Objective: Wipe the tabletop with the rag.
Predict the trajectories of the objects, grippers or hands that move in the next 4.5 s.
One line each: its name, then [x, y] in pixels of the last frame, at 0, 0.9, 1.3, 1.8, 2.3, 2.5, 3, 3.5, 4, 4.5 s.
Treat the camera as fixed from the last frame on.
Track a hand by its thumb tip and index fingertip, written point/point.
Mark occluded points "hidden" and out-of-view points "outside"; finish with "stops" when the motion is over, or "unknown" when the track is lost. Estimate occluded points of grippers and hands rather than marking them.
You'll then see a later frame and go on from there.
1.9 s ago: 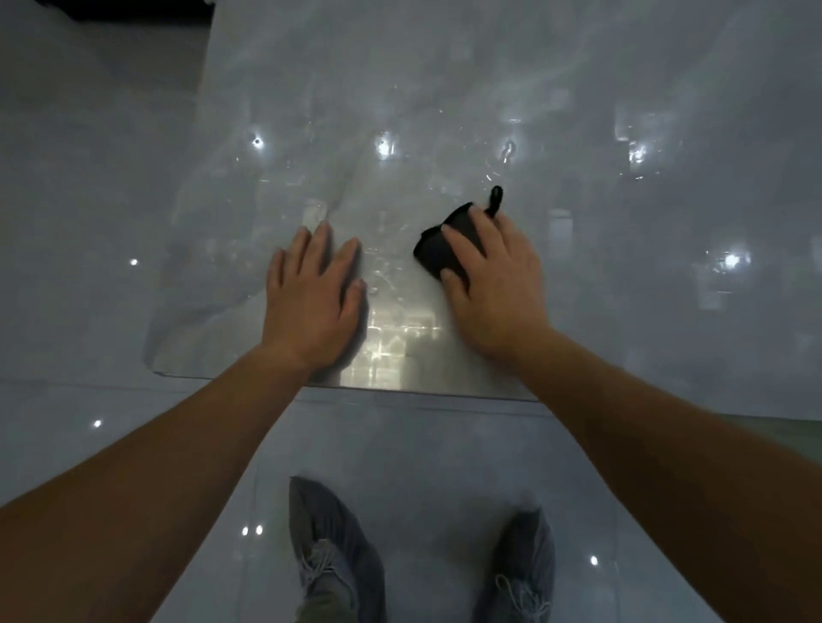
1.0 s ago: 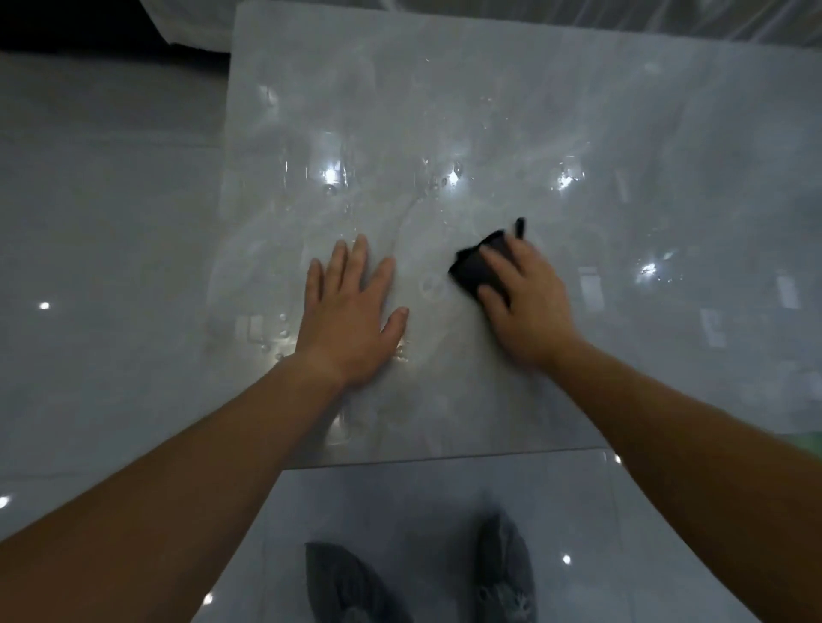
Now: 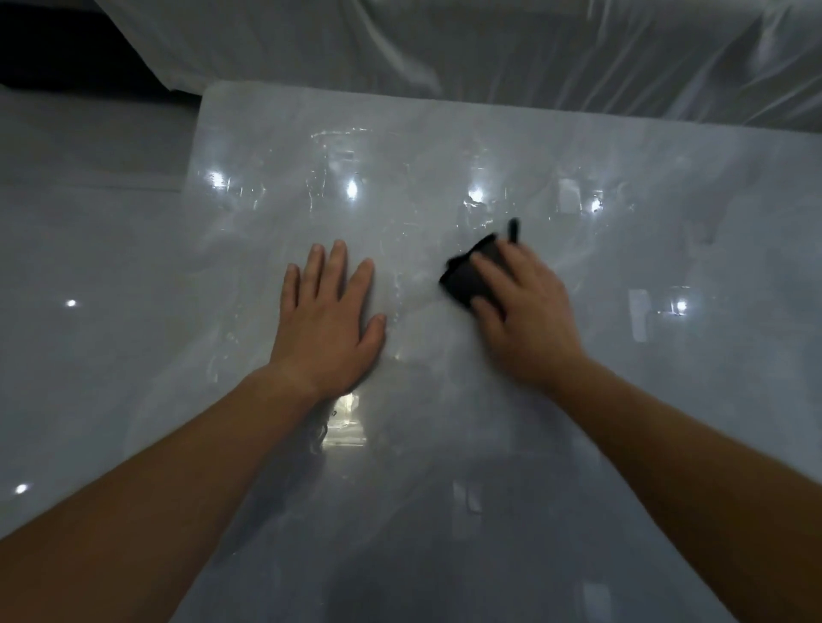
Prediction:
dark gray and yellow rag: [478, 274] [450, 234] [456, 182] [392, 146] [307, 185] [314, 176] [359, 210] [390, 268] [329, 416] [270, 518]
left hand: [379, 313]/[363, 257] [399, 252]/[377, 204] [395, 250]/[377, 209] [359, 235]/[346, 187] [272, 235]/[247, 187] [267, 241]/[253, 195] [263, 234]/[255, 198] [282, 348]/[271, 302] [244, 430]/[236, 386] [198, 531]/[195, 464]
right hand: [477, 297]/[480, 256] [459, 252]/[447, 217] [458, 201]/[452, 169] [388, 165]/[389, 136] [315, 207]/[304, 174] [320, 190]/[312, 160] [358, 231]/[356, 193] [394, 291]/[388, 251] [336, 441]/[317, 397] [280, 548]/[262, 496]

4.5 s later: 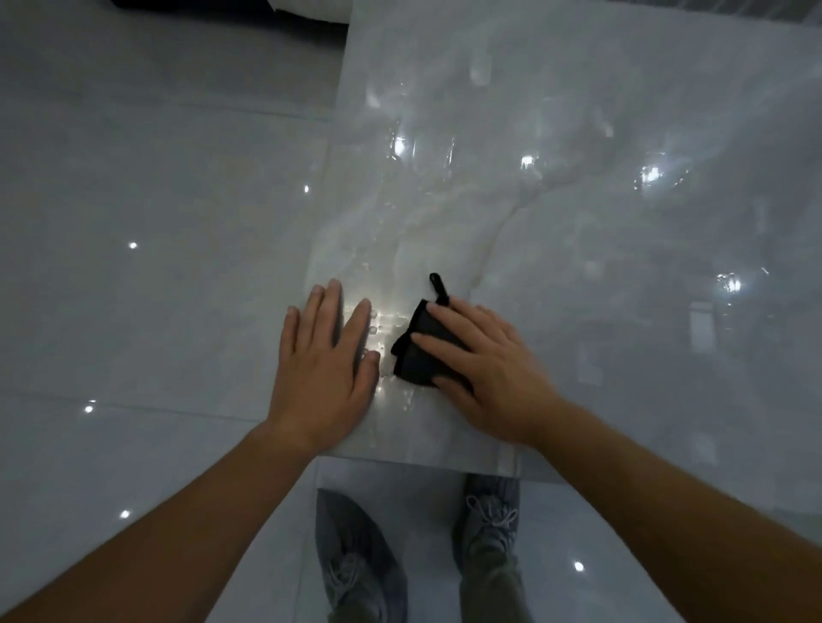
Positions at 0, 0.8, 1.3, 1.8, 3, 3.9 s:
dark gray and yellow rag: [428, 347] [395, 414] [366, 333] [384, 282] [430, 227] [361, 192]
left hand: [371, 350]/[362, 303] [321, 351]/[303, 302] [325, 279]/[320, 236] [361, 213]/[365, 173] [349, 279]/[352, 241] [395, 342]/[411, 288]
right hand: [437, 370]/[421, 330] [395, 443]/[389, 395] [368, 360]/[364, 315] [384, 306]/[382, 265] [423, 245]/[438, 206] [368, 210]/[342, 180]

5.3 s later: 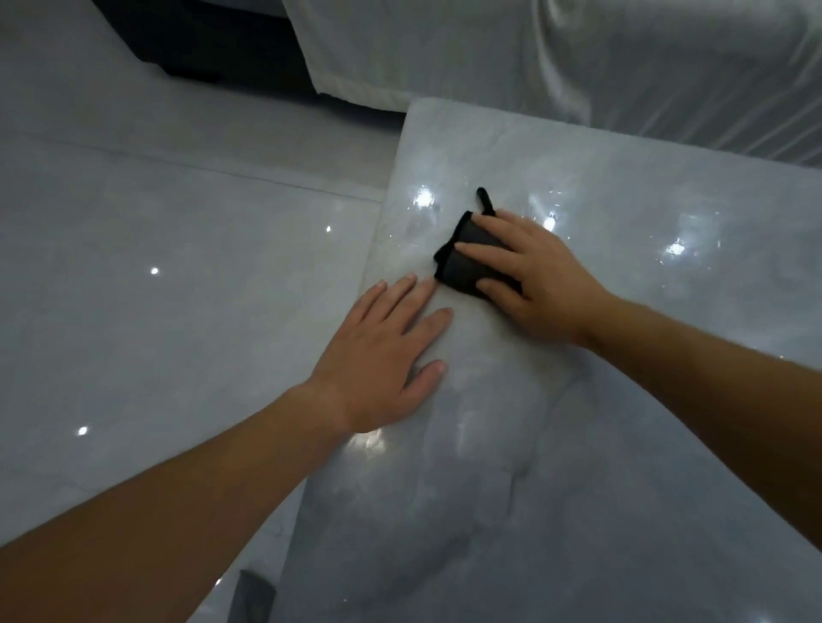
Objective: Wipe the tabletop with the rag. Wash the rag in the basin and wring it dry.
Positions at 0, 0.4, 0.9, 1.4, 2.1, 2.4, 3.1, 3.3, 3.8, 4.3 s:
dark gray and yellow rag: [474, 256] [562, 237] [457, 139] [497, 141] [602, 338] [630, 540] hidden hidden hidden outside
left hand: [438, 360]/[440, 308] [465, 306]/[465, 259] [468, 307]/[463, 259] [467, 312]/[458, 266] [494, 351]/[473, 317] [584, 521]/[565, 462] unknown
right hand: [481, 281]/[465, 246] [566, 255]/[555, 221] [460, 159]/[453, 127] [498, 153]/[498, 116] [597, 368]/[593, 325] [630, 564]/[631, 504] unknown

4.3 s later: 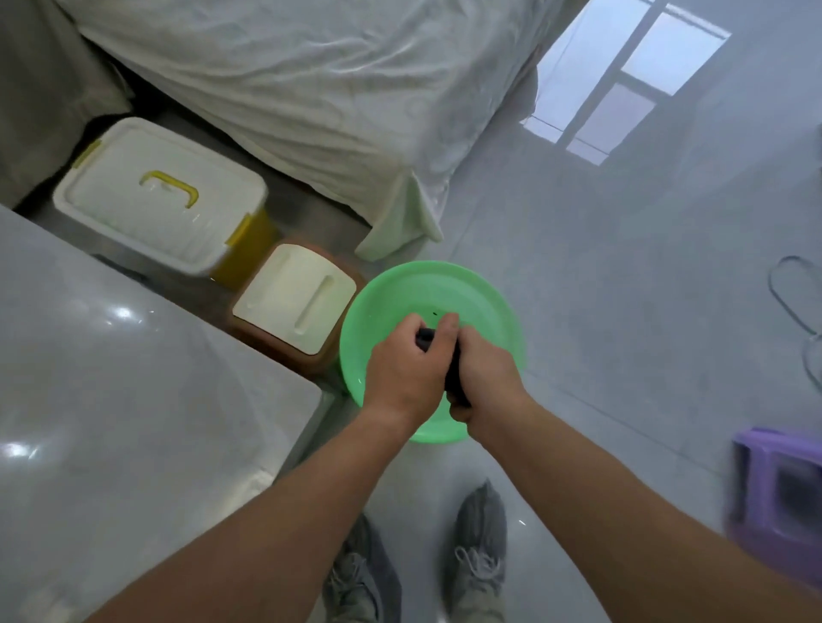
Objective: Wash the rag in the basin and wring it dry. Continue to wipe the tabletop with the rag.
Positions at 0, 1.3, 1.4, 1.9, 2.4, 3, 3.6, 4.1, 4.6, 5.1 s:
dark gray and yellow rag: [448, 364] [442, 340] [441, 338] [439, 343] [443, 345] [435, 335] [436, 336] [371, 316] [89, 426] outside
left hand: [453, 312]/[431, 351] [441, 301]/[427, 336] [431, 298]/[429, 334] [427, 339]/[426, 344] [446, 318]/[439, 323] [421, 311]/[431, 339] [428, 303]/[423, 328] [351, 315]/[346, 307] [57, 443]/[53, 394] outside
right hand: [453, 341]/[442, 356] [437, 319]/[431, 341] [436, 320]/[431, 339] [438, 315]/[451, 333] [448, 318]/[444, 340] [436, 310]/[450, 327] [440, 312]/[448, 331] [396, 289]/[382, 280] [68, 463]/[72, 393] outside

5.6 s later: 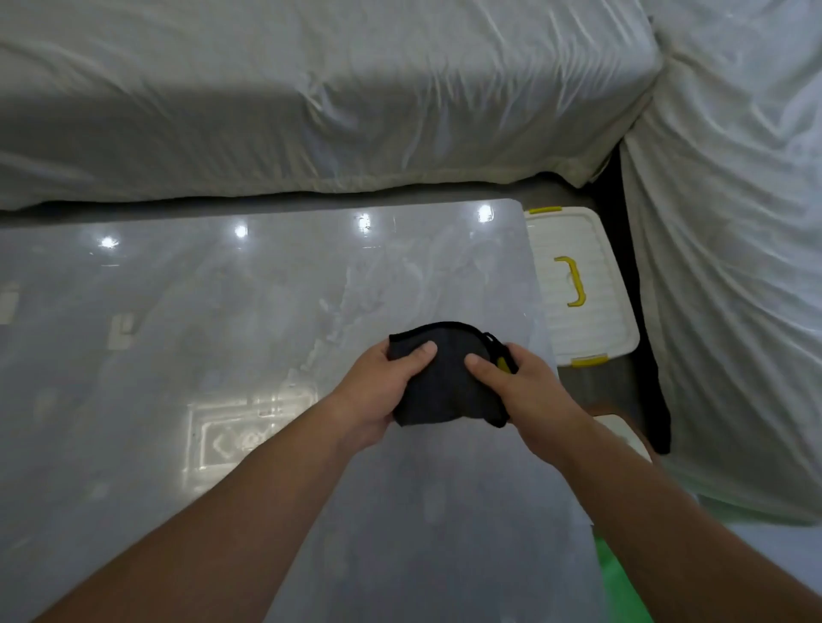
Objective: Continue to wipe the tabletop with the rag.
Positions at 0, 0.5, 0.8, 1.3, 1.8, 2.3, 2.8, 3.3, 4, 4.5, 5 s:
dark gray and yellow rag: [448, 376] [534, 248] [475, 249] [471, 250] [423, 248] [328, 257] [382, 267] [406, 295] [506, 270] [503, 277] [383, 262]
left hand: [436, 346]/[441, 342] [427, 262]/[418, 265] [403, 261]/[387, 243] [377, 277]/[359, 245] [333, 296]/[318, 269] [287, 312]/[273, 289] [303, 332]/[297, 304] [351, 346]/[336, 309] [376, 340]/[350, 305] [366, 352]/[347, 318] [289, 377]/[278, 342]
right hand: [465, 353]/[469, 350] [514, 255]/[530, 251] [448, 265]/[468, 249] [457, 252]/[460, 218] [410, 248]/[413, 216] [316, 266]/[309, 235] [370, 271]/[368, 236] [405, 299]/[398, 265] [492, 277]/[497, 247] [480, 277]/[491, 246] [359, 264]/[365, 231]

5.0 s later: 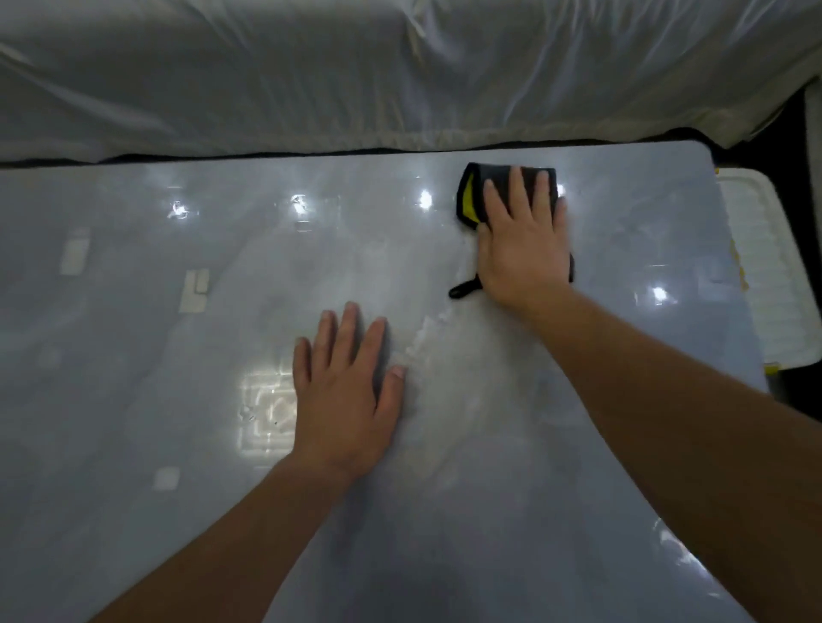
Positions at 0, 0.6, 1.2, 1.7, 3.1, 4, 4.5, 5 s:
dark gray and yellow rag: [514, 222] [415, 292] [428, 422] [542, 438] [399, 419] outside [759, 578] outside
left hand: [393, 366]/[376, 319] [342, 383]/[334, 342] [365, 427]/[343, 366] [438, 463]/[414, 397] [301, 569]/[280, 502] outside outside outside
right hand: [483, 223]/[491, 180] [406, 315]/[392, 271] [420, 452]/[395, 401] [531, 467]/[509, 414] [381, 448]/[365, 392] outside/[672, 622] [731, 590]/[744, 525] outside

